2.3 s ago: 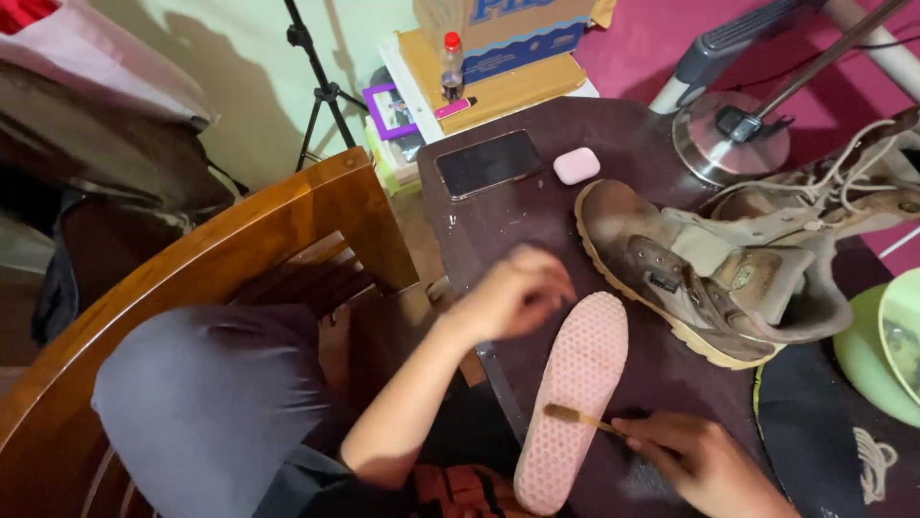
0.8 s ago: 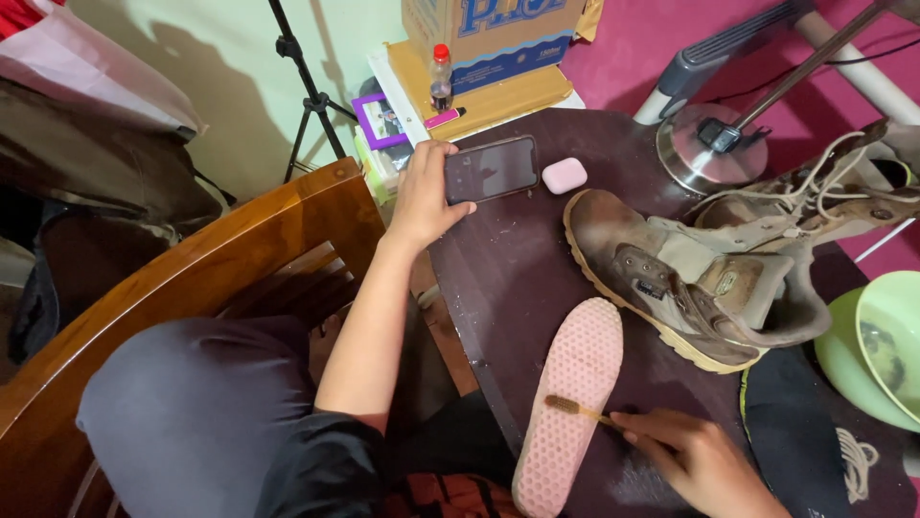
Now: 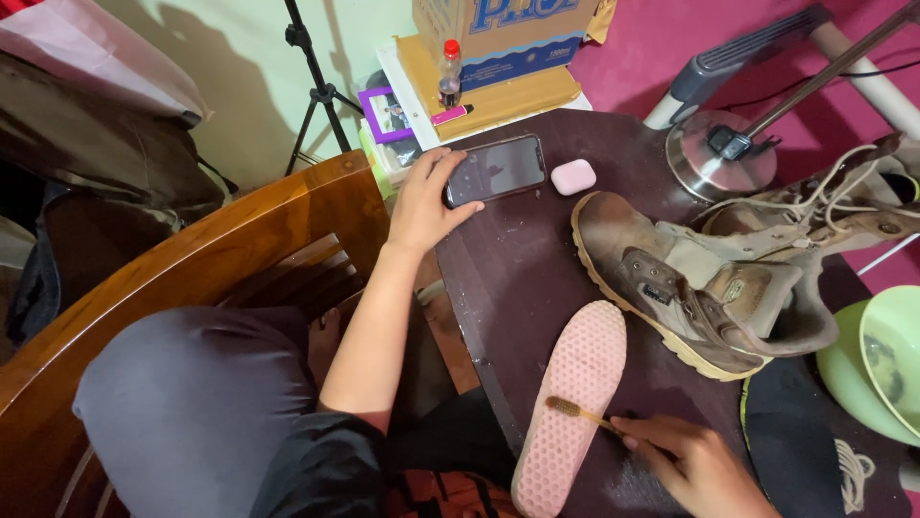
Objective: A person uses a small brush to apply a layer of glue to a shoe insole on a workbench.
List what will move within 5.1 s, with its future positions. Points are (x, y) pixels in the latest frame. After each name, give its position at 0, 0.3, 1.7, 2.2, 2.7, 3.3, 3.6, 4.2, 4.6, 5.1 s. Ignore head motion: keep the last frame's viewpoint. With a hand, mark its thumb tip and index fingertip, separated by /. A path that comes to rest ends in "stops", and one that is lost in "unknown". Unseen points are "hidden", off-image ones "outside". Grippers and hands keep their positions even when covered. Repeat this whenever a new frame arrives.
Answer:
small wooden brush: (597, 420) (591, 430) (603, 382) (597, 408) (560, 452) (585, 418) (595, 426) (595, 419) (619, 390) (613, 398)
left hand: (481, 204)/(464, 156) (481, 203)/(453, 152) (504, 475)/(495, 441) (492, 467)/(490, 434) (505, 471)/(491, 433) (507, 468)/(493, 433) (509, 465)/(493, 431) (505, 463)/(492, 426) stops
right hand: (631, 445)/(612, 426) (627, 453)/(607, 432) (643, 430)/(619, 404) (634, 440)/(611, 426) (603, 488)/(582, 474) (623, 468)/(602, 430) (627, 458)/(617, 442) (640, 464)/(607, 426) (668, 464)/(637, 419) (648, 448)/(624, 414)

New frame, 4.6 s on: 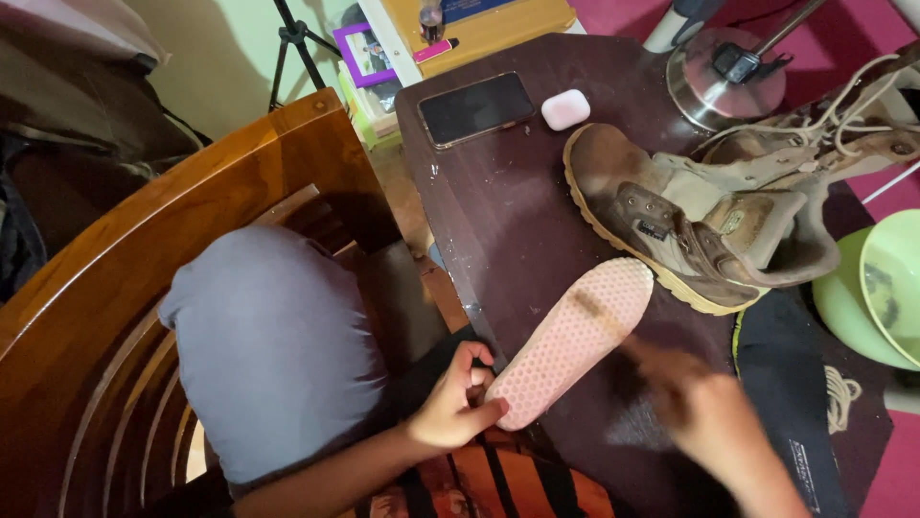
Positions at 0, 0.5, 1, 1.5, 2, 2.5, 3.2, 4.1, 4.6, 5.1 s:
pink honeycomb shoe insole: (571, 341) (575, 340) (575, 338) (576, 336) (576, 336) (570, 340) (568, 342) (566, 367) (567, 378) (519, 342)
small wooden brush: (617, 329) (610, 338) (547, 396) (559, 382) (610, 336) (616, 352) (629, 340) (638, 329) (616, 362) (621, 332)
left hand: (505, 403)/(492, 369) (507, 402)/(490, 364) (512, 402)/(491, 369) (511, 400)/(490, 362) (510, 399)/(490, 362) (490, 385)/(478, 361) (484, 386)/(480, 360) (505, 407)/(497, 387) (504, 411)/(502, 394) (477, 390)/(484, 370)
right hand: (664, 397)/(635, 356) (645, 384)/(622, 352) (597, 429)/(558, 404) (604, 424)/(570, 390) (650, 385)/(626, 359) (678, 397)/(649, 367) (673, 384)/(646, 351) (684, 373)/(667, 363) (686, 405)/(649, 378) (665, 374)/(644, 350)

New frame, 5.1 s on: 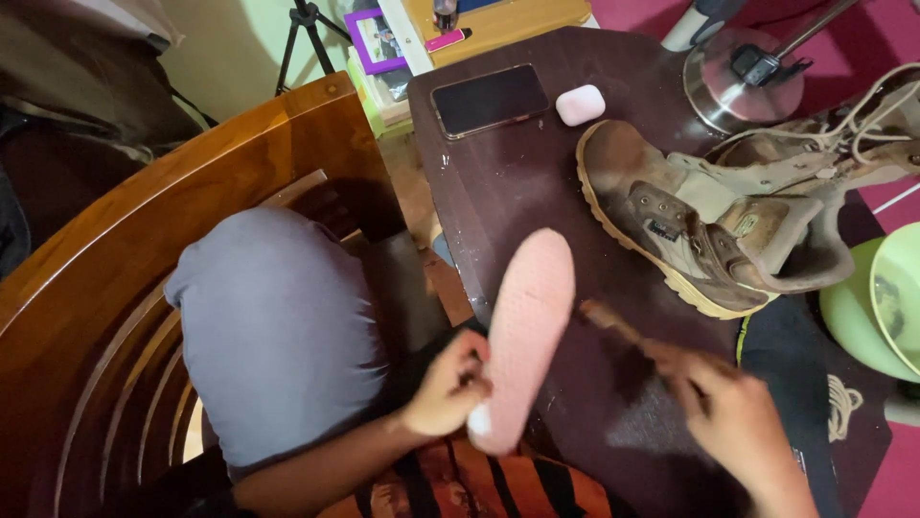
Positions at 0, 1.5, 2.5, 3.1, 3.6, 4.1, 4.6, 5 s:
pink honeycomb shoe insole: (525, 338) (520, 386) (523, 388) (497, 357) (487, 355) (486, 358) (489, 357) (501, 367)
small wooden brush: (628, 332) (575, 354) (571, 370) (572, 377) (573, 384) (568, 391) (589, 358) (583, 365)
left hand: (481, 384)/(488, 364) (487, 407)/(525, 350) (488, 409)/(531, 379) (459, 374)/(495, 343) (455, 408)/(485, 339) (455, 412)/(486, 341) (458, 414)/(489, 341) (465, 414)/(501, 353)
right hand: (671, 377)/(650, 352) (601, 405)/(568, 385) (603, 411)/(572, 400) (617, 417)/(593, 427) (610, 427)/(599, 438) (616, 436)/(593, 439) (621, 402)/(605, 419) (617, 406)/(596, 424)

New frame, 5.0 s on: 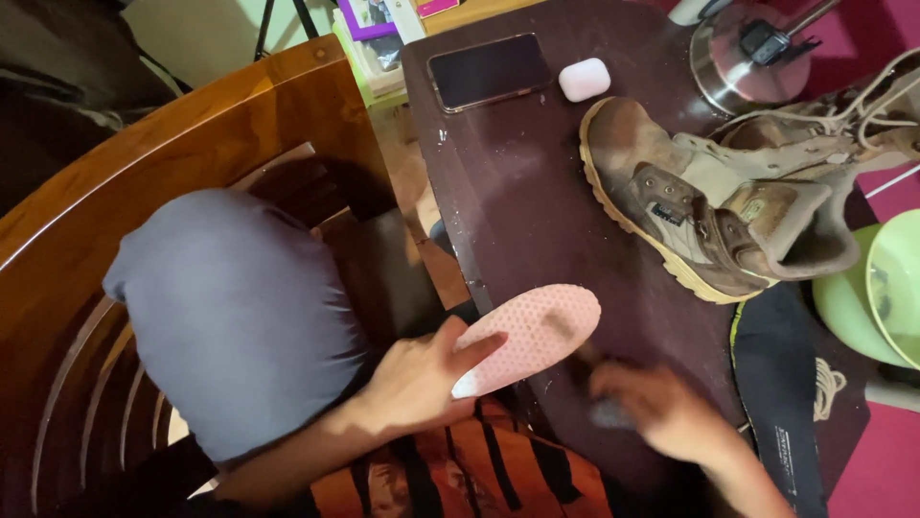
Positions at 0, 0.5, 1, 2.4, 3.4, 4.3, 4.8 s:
pink honeycomb shoe insole: (502, 350) (510, 351) (519, 358) (547, 331) (545, 323) (542, 300) (545, 296)
small wooden brush: (584, 348) (594, 335) (594, 340) (598, 325) (565, 363) (593, 311) (555, 346)
left hand: (465, 397)/(502, 336) (494, 409)/(502, 323) (490, 397)/(507, 340) (495, 364)/(494, 333) (494, 355)/(494, 334) (504, 404)/(501, 315) (500, 383)/(493, 302)
right hand: (617, 389)/(596, 406) (618, 382)/(595, 385) (616, 380)/(594, 383) (620, 374)/(595, 371) (596, 419)/(579, 418) (617, 359)/(607, 318) (596, 386)/(575, 358)

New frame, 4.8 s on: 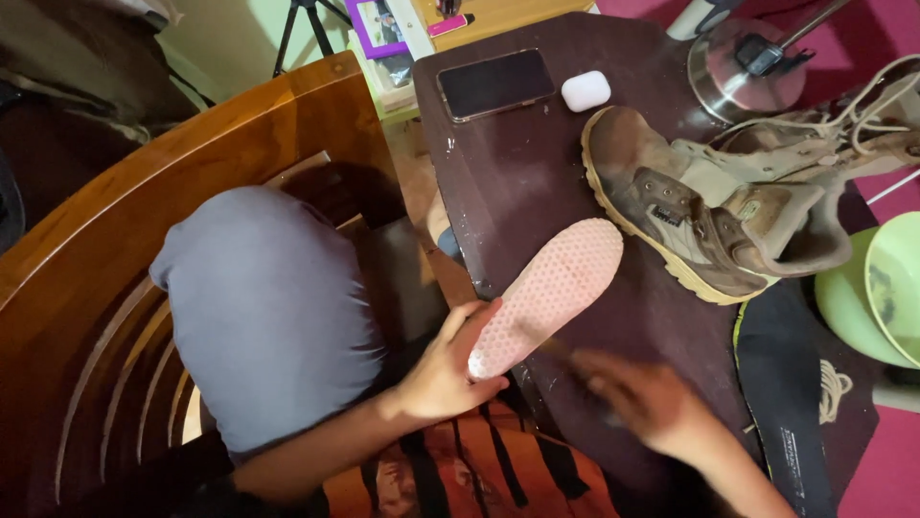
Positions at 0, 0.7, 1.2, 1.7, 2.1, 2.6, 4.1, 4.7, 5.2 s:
pink honeycomb shoe insole: (546, 298) (547, 304) (552, 305) (571, 314) (580, 314) stops
small wooden brush: (556, 348) (544, 353) (575, 315) (547, 351) (526, 382) (579, 327) (583, 328) (578, 326) (554, 349)
left hand: (503, 383)/(496, 303) (503, 380)/(497, 308) (501, 377)/(498, 309) (507, 377)/(501, 290) (510, 378)/(507, 292) (525, 374)/(526, 329) (516, 376)/(519, 330) (525, 376)/(507, 317) (526, 380)/(510, 324)
right hand: (597, 387)/(576, 360) (579, 395)/(561, 361) (600, 360)/(590, 328) (578, 389)/(558, 358) (552, 411)/(531, 385) (606, 360)/(591, 333) (614, 359)/(593, 333) (603, 368)/(594, 336) (590, 390)/(570, 360)

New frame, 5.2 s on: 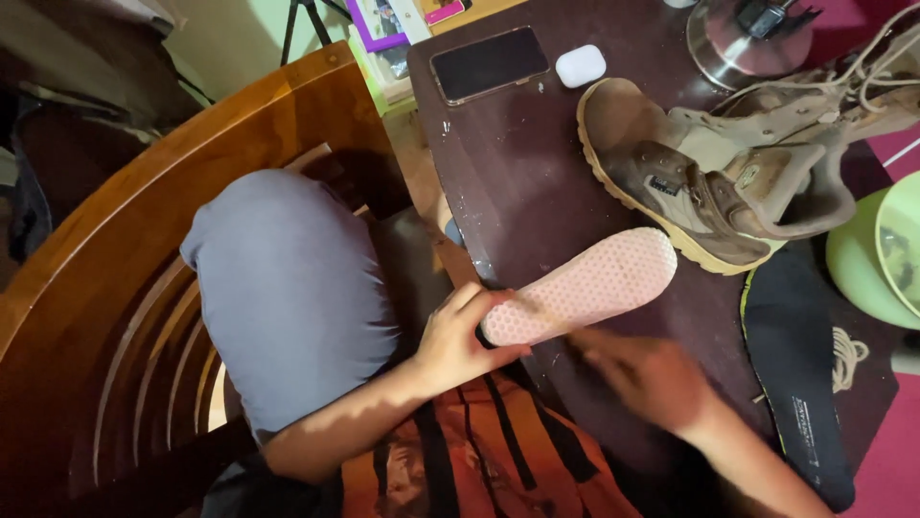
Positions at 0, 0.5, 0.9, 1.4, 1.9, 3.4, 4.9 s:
small wooden brush: (556, 322) (553, 333) (592, 320) (540, 338) (599, 325) (632, 306) (670, 278)
left hand: (528, 353)/(511, 299) (527, 352)/(511, 292) (526, 349)/(510, 290) (525, 346)/(512, 291) (523, 350)/(511, 285) (509, 349)/(507, 294) (506, 355)/(500, 300)
right hand: (593, 362)/(572, 332) (592, 369)/(568, 339) (611, 347)/(594, 323) (590, 366)/(559, 339) (647, 345)/(620, 319) (674, 319)/(652, 306) (708, 318)/(686, 287)

